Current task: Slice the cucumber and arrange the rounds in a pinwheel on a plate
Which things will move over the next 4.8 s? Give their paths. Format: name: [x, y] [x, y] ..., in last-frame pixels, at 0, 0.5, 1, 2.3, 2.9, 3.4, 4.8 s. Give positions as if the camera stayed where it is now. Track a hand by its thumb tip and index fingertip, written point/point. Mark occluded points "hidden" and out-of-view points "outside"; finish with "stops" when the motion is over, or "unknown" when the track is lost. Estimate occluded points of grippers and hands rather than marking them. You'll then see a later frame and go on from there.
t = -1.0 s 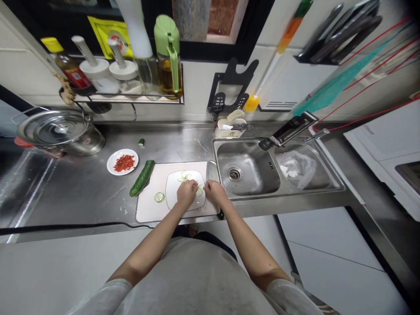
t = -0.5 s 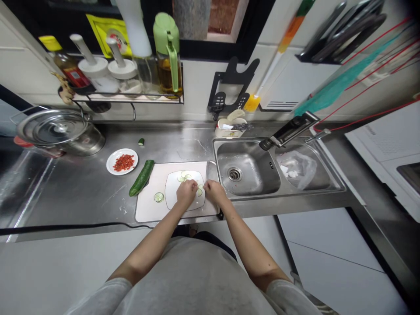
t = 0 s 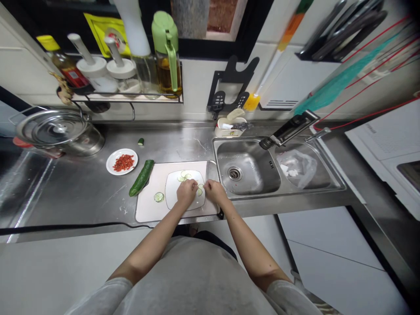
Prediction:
thin cucumber slice: hidden hidden hidden [158, 195] [162, 194] [174, 203] [181, 195]
left hand: [197, 186]/[197, 186] [157, 188]/[156, 186] [149, 199]/[149, 198] [155, 198]/[155, 194] [160, 194]/[158, 195] [176, 204]/[173, 202] [182, 198]/[180, 191]
right hand: [205, 186]/[206, 188] [226, 187]/[226, 184] [229, 190]/[228, 187] [216, 194]/[215, 190] [194, 195]/[193, 193] [179, 199]/[179, 204] [185, 198]/[185, 201]

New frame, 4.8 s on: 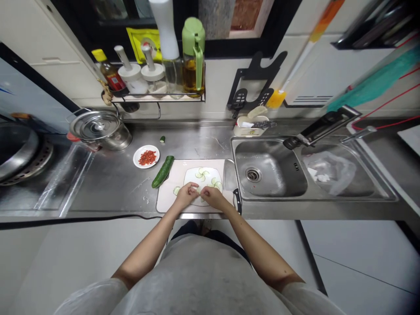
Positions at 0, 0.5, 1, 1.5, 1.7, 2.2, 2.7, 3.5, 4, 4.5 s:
thin cucumber slice: [199, 191] [200, 192] [201, 196] [201, 198] stops
thin cucumber slice: hidden hidden hidden hidden hidden hidden [179, 190] [177, 189] [194, 191] [199, 191]
left hand: [200, 194]/[198, 187] [197, 196]/[201, 189] [199, 196]/[200, 192] [199, 195]/[199, 191] [199, 195]/[200, 191] [198, 196]/[199, 191] [176, 190]/[176, 188] [178, 190]/[176, 191] [194, 191]/[191, 191] [200, 191]/[198, 183]
right hand: [203, 194]/[202, 197] [205, 196]/[205, 198] [206, 200]/[204, 200] [204, 202]/[204, 201] [203, 202]/[204, 201] [202, 202]/[202, 199] [211, 196]/[209, 193] [215, 190]/[213, 189] [196, 192]/[196, 195] [202, 193]/[202, 196]

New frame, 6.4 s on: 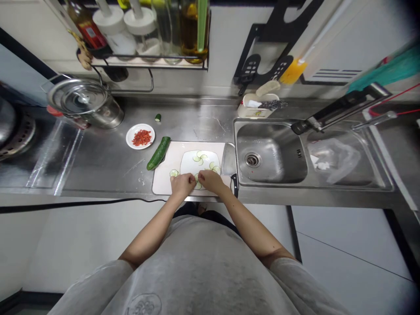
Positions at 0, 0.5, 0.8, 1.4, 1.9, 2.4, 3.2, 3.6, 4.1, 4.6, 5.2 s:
thin cucumber slice: hidden hidden hidden hidden hidden hidden [175, 173] [176, 173] [180, 173] [185, 173] [188, 175]
left hand: [195, 180]/[194, 182] [194, 179]/[194, 181] [194, 179]/[193, 180] [197, 179]/[193, 179] [197, 179]/[193, 179] [197, 179]/[193, 179] [171, 175]/[168, 172] [173, 175]/[172, 173] [178, 172]/[175, 171] [183, 168]/[185, 170] [191, 178]/[187, 171]
right hand: [201, 177]/[200, 180] [202, 175]/[201, 177] [205, 174]/[205, 175] [206, 180]/[208, 178] [207, 178]/[209, 179] [207, 179]/[209, 182] [210, 182]/[208, 182] [207, 184]/[205, 183] [193, 173]/[190, 170] [189, 171]/[187, 173] [193, 180]/[192, 182]

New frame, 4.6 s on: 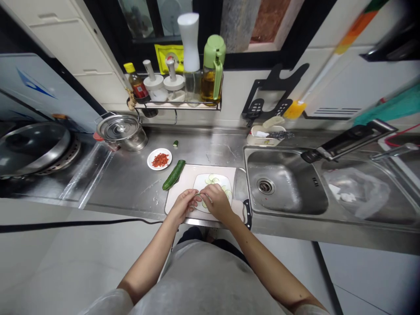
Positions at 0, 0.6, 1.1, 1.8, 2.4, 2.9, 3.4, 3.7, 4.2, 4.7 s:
thin cucumber slice: [198, 195] [202, 197] [202, 198] [200, 192] stops
left hand: [197, 190]/[197, 193] [203, 201]/[199, 193] [203, 202]/[199, 193] [201, 196]/[198, 188] [196, 190]/[200, 182] [197, 189]/[200, 184] stops
right hand: [202, 194]/[199, 196] [205, 203]/[204, 205] [204, 204]/[203, 206] [203, 198]/[202, 200] [201, 189]/[201, 193] [203, 194]/[201, 192] stops

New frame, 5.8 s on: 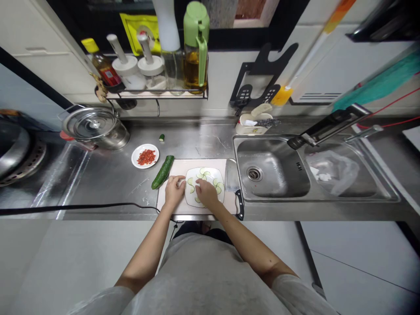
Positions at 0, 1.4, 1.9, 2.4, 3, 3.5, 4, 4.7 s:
thin cucumber slice: hidden [182, 193] [198, 198] [199, 200] [197, 197] [197, 196] [194, 193] [190, 183]
left hand: [184, 181]/[185, 178] [178, 194]/[179, 193] [199, 198]/[196, 197] [197, 195]/[200, 195] [198, 199]/[195, 191] [199, 199]/[195, 189] [195, 199]/[194, 189] [188, 188]/[189, 179]
right hand: [198, 185]/[196, 182] [231, 189]/[229, 188] [199, 198]/[198, 200] [201, 199]/[200, 201] [199, 202]/[201, 205] [200, 201]/[201, 203] [198, 199]/[198, 200] [195, 185]/[193, 186]

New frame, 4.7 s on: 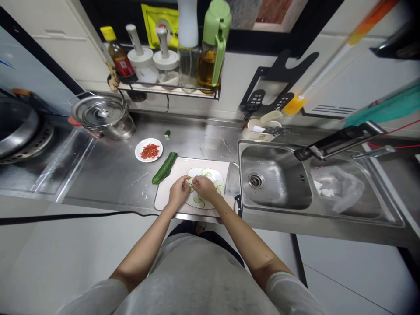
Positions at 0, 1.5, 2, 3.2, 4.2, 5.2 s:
left hand: [188, 187]/[190, 178] [190, 182]/[188, 179] [190, 183]/[189, 180] [189, 182]/[188, 178] [191, 183]/[190, 179] [156, 158]/[155, 155]
right hand: [195, 184]/[194, 185] [197, 180]/[197, 183] [197, 181]/[197, 183] [232, 185]/[230, 185] [235, 187]/[234, 188] [235, 185]/[234, 186]

